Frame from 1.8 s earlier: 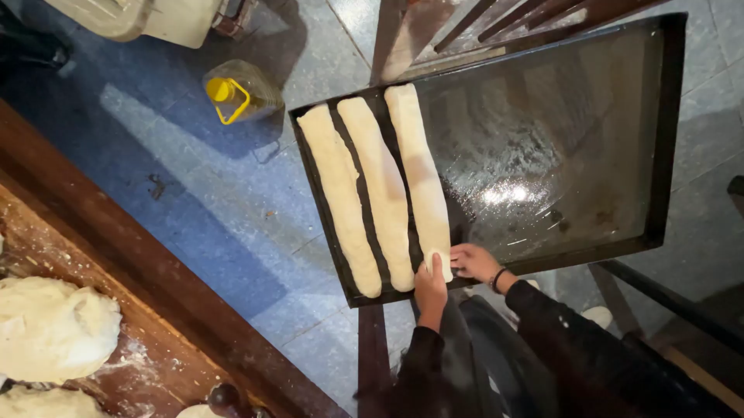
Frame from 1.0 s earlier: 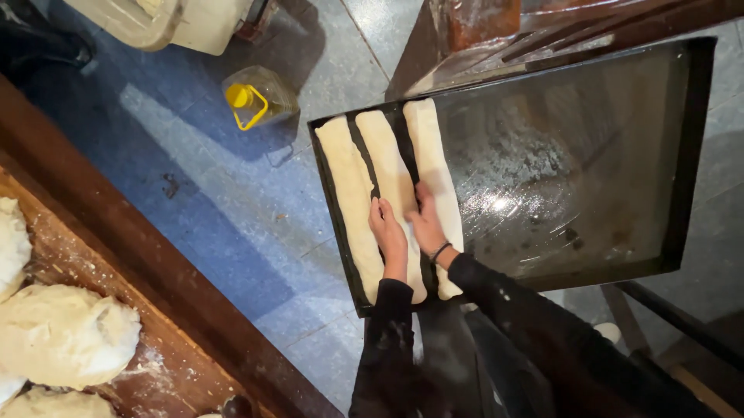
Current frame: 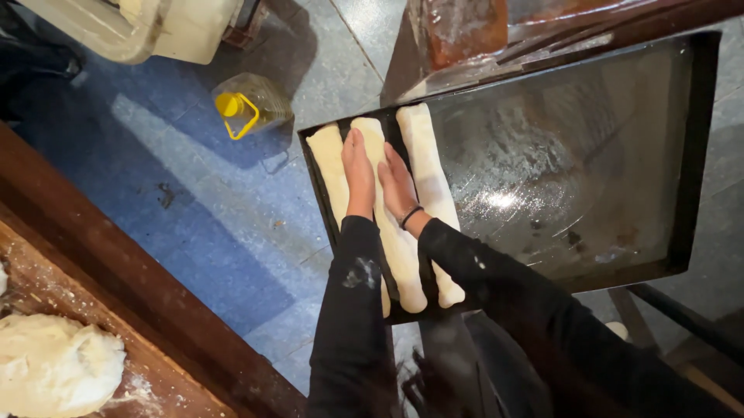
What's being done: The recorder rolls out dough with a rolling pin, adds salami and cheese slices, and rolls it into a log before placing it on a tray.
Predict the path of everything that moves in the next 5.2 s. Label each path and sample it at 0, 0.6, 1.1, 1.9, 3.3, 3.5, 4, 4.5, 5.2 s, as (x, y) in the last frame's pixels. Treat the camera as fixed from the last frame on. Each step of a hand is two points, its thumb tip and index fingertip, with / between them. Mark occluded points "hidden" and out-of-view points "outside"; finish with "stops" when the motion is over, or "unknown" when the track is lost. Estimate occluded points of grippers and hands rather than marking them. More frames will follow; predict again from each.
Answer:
long rolled dough log: (434, 200) (434, 200) (263, 416) (419, 246) stops
long rolled dough log: (384, 211) (420, 39) stops
left hand: (356, 130)/(357, 126) (376, 260)/(365, 244) outside/(329, 403) outside outside outside outside outside outside
right hand: (381, 163)/(387, 143) (425, 268)/(423, 248) outside outside outside outside outside outside outside

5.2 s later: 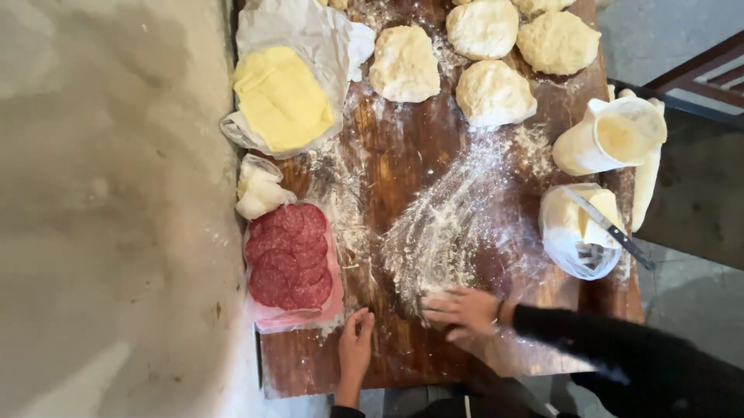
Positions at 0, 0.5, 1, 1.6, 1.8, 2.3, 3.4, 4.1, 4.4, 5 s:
large piece of dough: (558, 43) (558, 43) (549, 56) (557, 40) (516, 72) (443, 272) (432, 270) (442, 198) (427, 257) (432, 269)
left hand: (369, 317)/(365, 312) (376, 286)/(374, 280) (378, 260)/(377, 253) (387, 247)/(386, 244) (393, 237)/(390, 228) (417, 266)/(417, 266) (432, 238)/(404, 221) (418, 220)/(431, 203) (413, 291)/(424, 284) (422, 339)/(418, 320)
right hand: (433, 314)/(424, 275) (418, 245)/(411, 223) (576, 52)/(591, 63) (559, 25)/(591, 22) (503, 78)/(554, 49) (435, 255)/(436, 234) (449, 259)/(465, 243) (474, 231)/(471, 217) (459, 289)/(451, 276) (609, 301)/(647, 295)

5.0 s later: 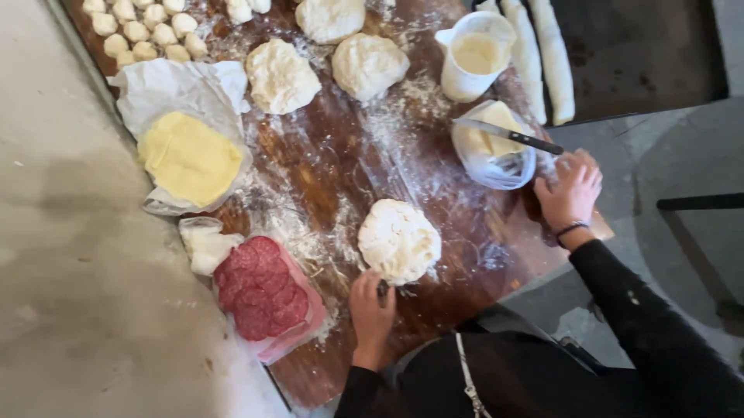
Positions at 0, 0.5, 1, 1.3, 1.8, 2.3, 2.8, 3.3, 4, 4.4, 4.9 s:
wooden rolling pin: (537, 157) (580, 158) (481, 282) (409, 251) (367, 206) (368, 152) (382, 224) (388, 262) (379, 208) (401, 151) (384, 227)
left hand: (392, 288)/(379, 273) (415, 302)/(398, 290) (396, 301)/(370, 278) (371, 285)/(332, 260) (339, 217)/(298, 168) (333, 126)/(294, 73) (342, 258)/(300, 224) (333, 285)/(309, 254) (323, 215)/(310, 158) (360, 116)/(330, 56) (329, 202)/(299, 181)
right hand: (539, 180)/(565, 158) (571, 219)/(588, 219) (558, 286)/(547, 260) (476, 230)/(479, 201) (441, 198)/(446, 167) (442, 146)/(444, 132) (443, 239)/(452, 218) (467, 284)/(466, 254) (427, 279)/(439, 249) (460, 169)/(465, 146) (437, 203)/(443, 178)

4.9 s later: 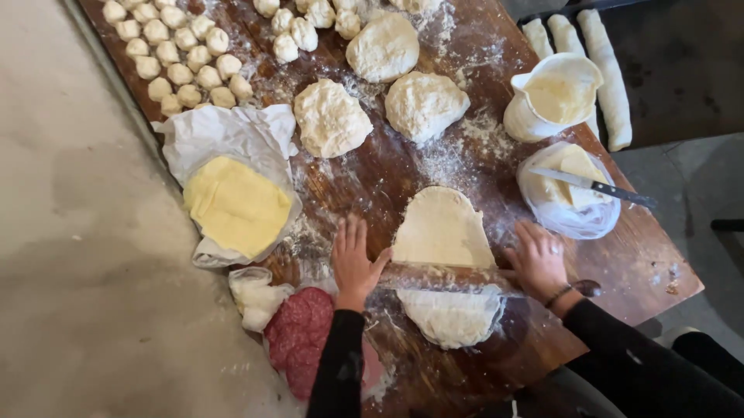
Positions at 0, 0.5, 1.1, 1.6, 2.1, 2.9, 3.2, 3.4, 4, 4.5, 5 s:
large piece of dough: (446, 261) (446, 261) (446, 261) (446, 261) (446, 261) (446, 261) (438, 269) (431, 270) (506, 204) (445, 268) (441, 258)
wooden rolling pin: (451, 279) (466, 324) (485, 342) (657, 197) (620, 199) (623, 216) (623, 216) (623, 216) (623, 216) (623, 216) (623, 197)
left hand: (392, 252)/(356, 225) (410, 340)/(363, 318) (424, 371)/(384, 348) (483, 372)/(437, 361) (543, 249)/(511, 231) (476, 210)/(477, 185) (454, 225)/(452, 215) (442, 229)/(436, 230) (446, 154)/(455, 152) (395, 261)/(402, 248) (446, 350)/(426, 330)
right hand: (510, 254)/(517, 228) (518, 298)/(520, 280) (559, 365)/(547, 328) (653, 268)/(679, 258) (630, 270)/(653, 260) (556, 311)/(564, 293) (472, 300)/(485, 286) (452, 303)/(465, 290) (535, 267)/(549, 250) (458, 336)/(457, 311) (606, 257)/(632, 251)

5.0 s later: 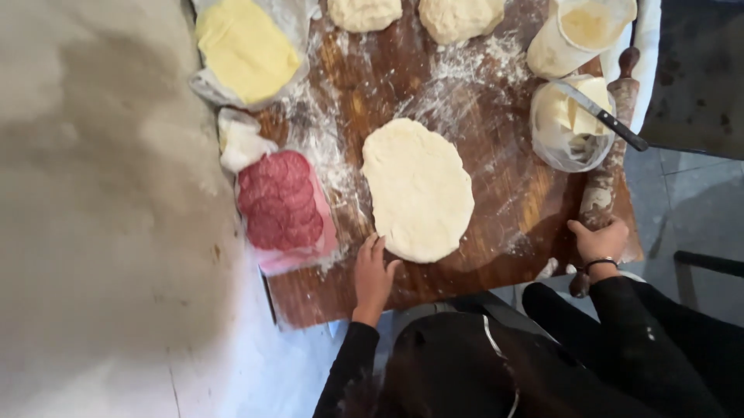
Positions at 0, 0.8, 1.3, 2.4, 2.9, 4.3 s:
wooden rolling pin: (606, 168) (477, 255) (414, 180) (404, 141) (399, 140) (412, 137)
left hand: (395, 260)/(382, 236) (407, 285)/(382, 263) (366, 190)/(319, 147) (356, 145)/(325, 97) (350, 139)/(320, 82) (418, 120)/(414, 103)
right hand: (570, 221)/(594, 222) (547, 261)/(524, 227) (464, 111)/(474, 82) (460, 163)/(484, 133) (440, 174)/(466, 141) (429, 100)/(429, 104)

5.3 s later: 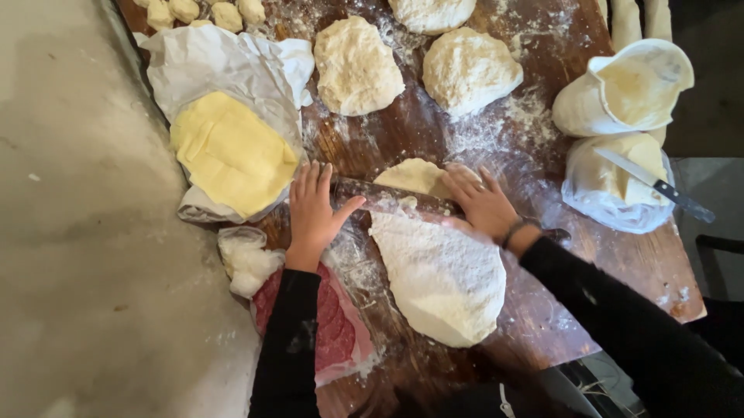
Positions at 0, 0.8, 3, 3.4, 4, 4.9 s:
wooden rolling pin: (416, 206) (442, 243) hidden (499, 311) (486, 305) (459, 321)
left hand: (362, 201)/(328, 166) (373, 260)/(331, 226) unknown
right hand: (440, 219)/(445, 173) (522, 267)/(527, 237) (514, 30)/(500, 5) (557, 72)/(558, 93) (441, 122)/(454, 139) (488, 307)/(473, 261)

